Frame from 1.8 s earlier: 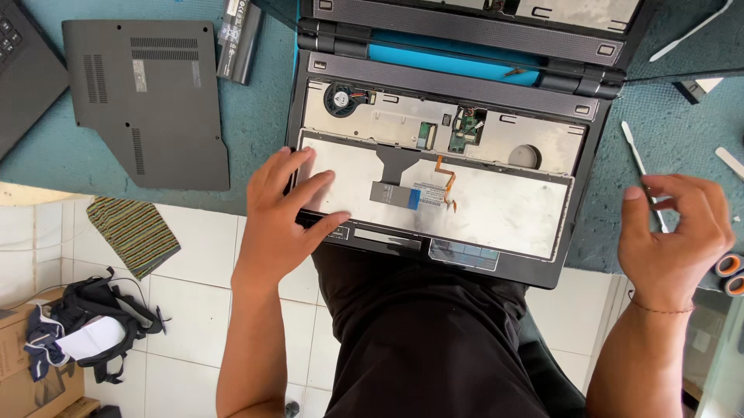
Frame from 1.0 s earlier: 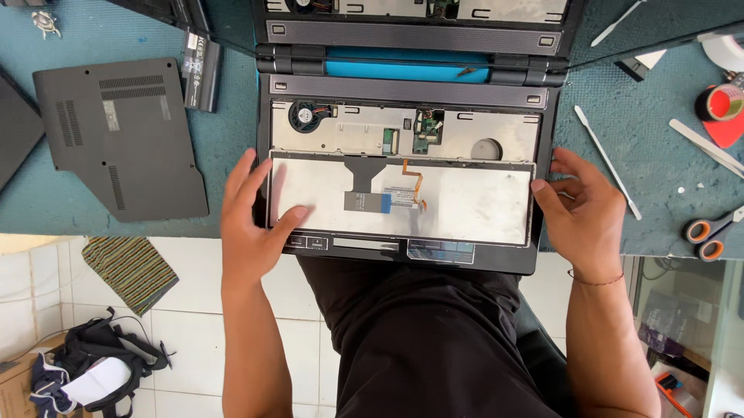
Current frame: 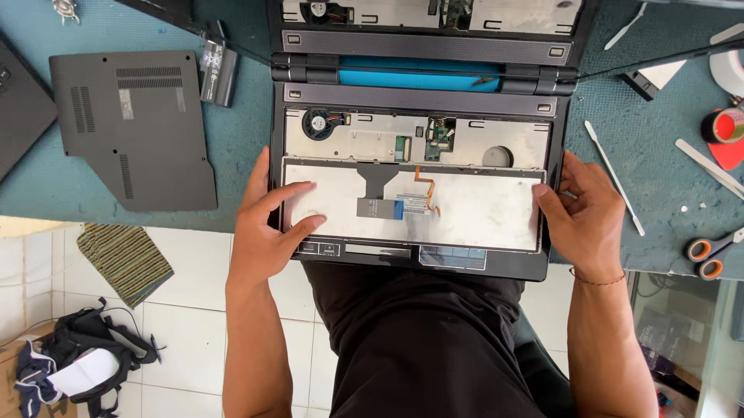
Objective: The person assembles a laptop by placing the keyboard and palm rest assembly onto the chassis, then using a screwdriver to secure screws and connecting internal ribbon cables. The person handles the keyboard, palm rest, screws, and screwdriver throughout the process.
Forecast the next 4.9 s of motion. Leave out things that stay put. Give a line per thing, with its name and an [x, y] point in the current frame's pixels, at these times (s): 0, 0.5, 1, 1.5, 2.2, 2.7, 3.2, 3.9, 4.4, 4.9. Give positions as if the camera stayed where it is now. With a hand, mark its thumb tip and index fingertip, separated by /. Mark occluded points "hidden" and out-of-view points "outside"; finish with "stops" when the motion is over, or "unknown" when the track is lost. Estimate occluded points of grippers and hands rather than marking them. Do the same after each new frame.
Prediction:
black and red screwdriver: hidden hidden hidden hidden hidden [580, 48] hidden hidden hidden [595, 96]
left hand: [321, 217]/[311, 187] [328, 232]/[310, 180] [313, 233]/[298, 182] [343, 210]/[341, 217] [525, 204]/[526, 176] [363, 120]/[339, 134] [303, 111]/[289, 89] [272, 117]/[250, 104] [316, 138]/[259, 103] [322, 146]/[264, 108]
right hand: [543, 189]/[563, 153] [541, 185]/[572, 149] [537, 189]/[567, 154] [573, 181]/[593, 156] [600, 102]/[607, 92] [600, 124]/[604, 116] [583, 119]/[581, 119] [540, 119]/[542, 118] [572, 77]/[581, 91] [612, 95]/[617, 94]

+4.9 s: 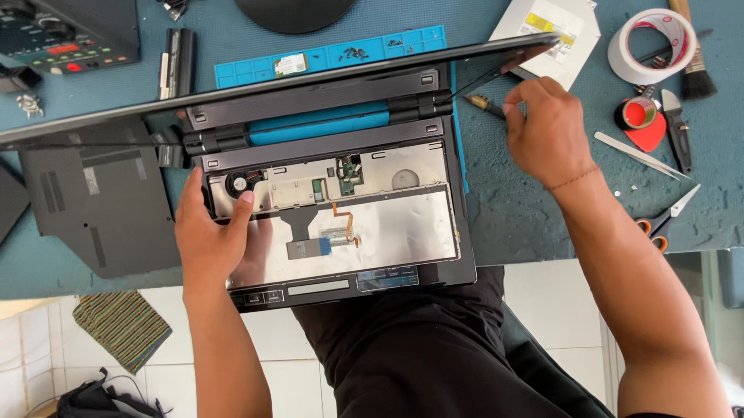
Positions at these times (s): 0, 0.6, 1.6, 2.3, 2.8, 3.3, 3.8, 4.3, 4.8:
left hand: [252, 196]/[196, 170] [241, 204]/[193, 179] [496, 201]/[482, 171] [478, 186]/[485, 146] [493, 211]/[491, 158] [343, 264]/[340, 271] [269, 322]/[225, 274] [238, 297]/[223, 277] [223, 297]/[224, 299]
right hand: [511, 108]/[514, 107] [509, 104]/[505, 99] [505, 48]/[504, 50] [395, 34]/[403, 43] [417, 11]/[408, 15] [581, 191]/[588, 194] [424, 283]/[435, 216] [419, 267]/[431, 211] [439, 283]/[452, 216]

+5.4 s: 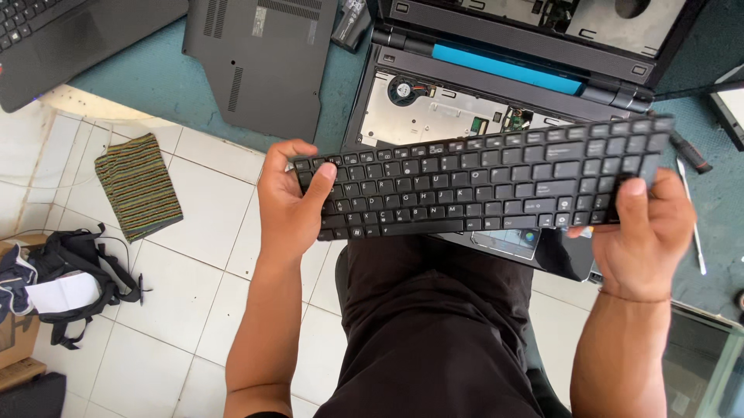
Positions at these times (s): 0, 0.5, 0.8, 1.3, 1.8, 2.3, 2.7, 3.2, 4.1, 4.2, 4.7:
black laptop keyboard with silver back: [479, 181] [476, 197] [477, 196] [473, 207] [467, 212] [362, 145] [285, 155] [211, 125] [255, 75] stops
dark gray laptop bottom cover with copper inside: [262, 52] [262, 52] [255, 52] [181, 51] [254, 59] [249, 49] stops
left hand: [327, 166]/[313, 157] [244, 105]/[189, 101] [225, 102]/[195, 88] [153, 110]/[154, 90] [245, 119]/[257, 103] [216, 180]/[216, 151] [132, 178]/[124, 173] [173, 189]/[75, 168] [256, 167]/[221, 155] [258, 163]/[222, 151] [245, 192]/[258, 204]
right hand: [633, 183]/[623, 189] [609, 182]/[601, 198] [611, 178]/[600, 190] [606, 180]/[592, 187] [600, 173]/[589, 177] [481, 130]/[480, 127] [404, 106]/[394, 99] [312, 102]/[312, 40] [257, 4]/outside [240, 31]/[241, 4] [421, 212]/[408, 200]

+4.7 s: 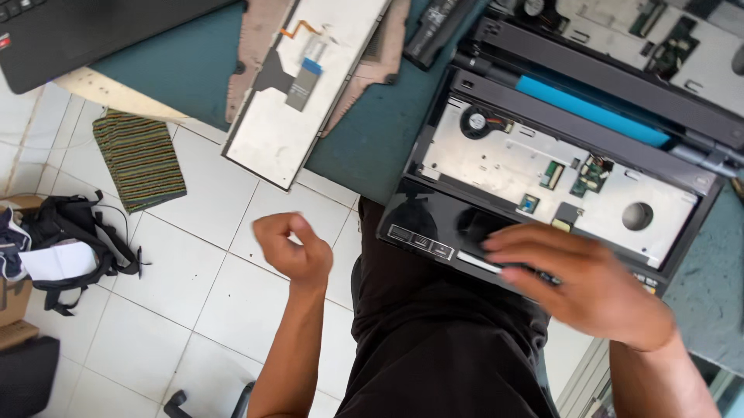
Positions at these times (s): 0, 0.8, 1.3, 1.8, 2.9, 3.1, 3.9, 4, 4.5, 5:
black and red screwdriver: outside outside outside outside outside outside [708, 268] [711, 265] outside [656, 220]
left hand: [294, 219]/[303, 228] [444, 200]/[433, 177] [567, 246]/[551, 221] [617, 254]/[599, 224] [654, 347]/[667, 322] [632, 302]/[620, 296] [454, 206]/[436, 150] [457, 211]/[438, 149] stops
right hand: [505, 281]/[489, 261] [715, 255]/outside [730, 258]/outside [733, 251]/[734, 258] outside outside [727, 268]/outside [740, 261]/outside outside [655, 219]/[714, 210]

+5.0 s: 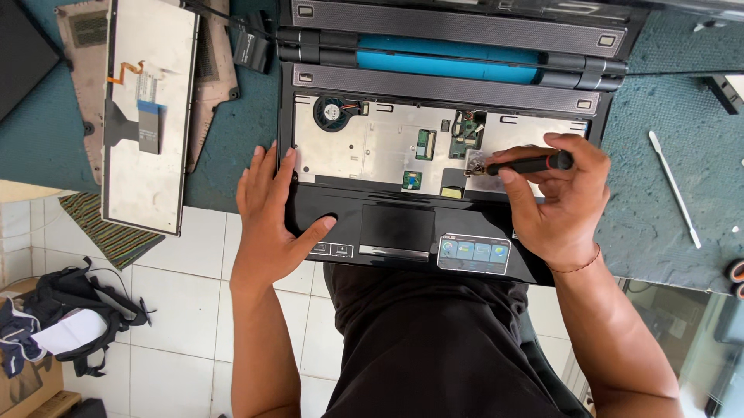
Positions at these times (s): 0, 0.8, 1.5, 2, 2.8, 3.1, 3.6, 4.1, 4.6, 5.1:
black and red screwdriver: [523, 165] [493, 177] [495, 176] [497, 175] [498, 172] [497, 182] [487, 182] [497, 178] [493, 180] [491, 183]
right hand: [509, 168]/[550, 148] [478, 182]/[485, 161] [489, 187]/[485, 159] [493, 181]/[485, 165] [487, 179]/[499, 155] [504, 185]/[486, 175] [497, 186]/[473, 173] [498, 180]/[489, 167] [495, 185]/[486, 170] [491, 187]/[477, 177]

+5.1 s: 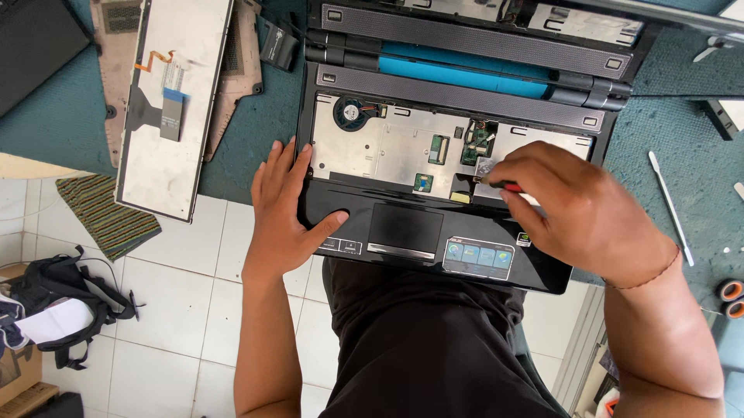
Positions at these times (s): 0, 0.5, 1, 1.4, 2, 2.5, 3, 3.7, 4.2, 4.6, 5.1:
black and red screwdriver: [506, 185] [500, 186] [495, 187] [506, 185] [502, 186] [494, 186] [497, 183] [502, 180] [531, 182] [556, 206] [538, 229]
left hand: [345, 213]/[309, 148] [345, 212]/[310, 148] [345, 213]/[310, 149] [345, 213]/[310, 149] [345, 212]/[310, 148] [345, 212]/[310, 149] [344, 211]/[311, 148] [345, 211]/[311, 147] [345, 213]/[309, 148] [388, 213]/[372, 176] [480, 244]/[483, 235]
right hand: [505, 189]/[492, 179] [504, 192]/[491, 181] [501, 191]/[493, 178] [500, 186]/[504, 171] [507, 190]/[489, 175] [491, 196]/[485, 175] [489, 186]/[489, 169] [496, 185]/[496, 163] [525, 177]/[530, 168] [562, 197]/[581, 182] [555, 218]/[570, 201]

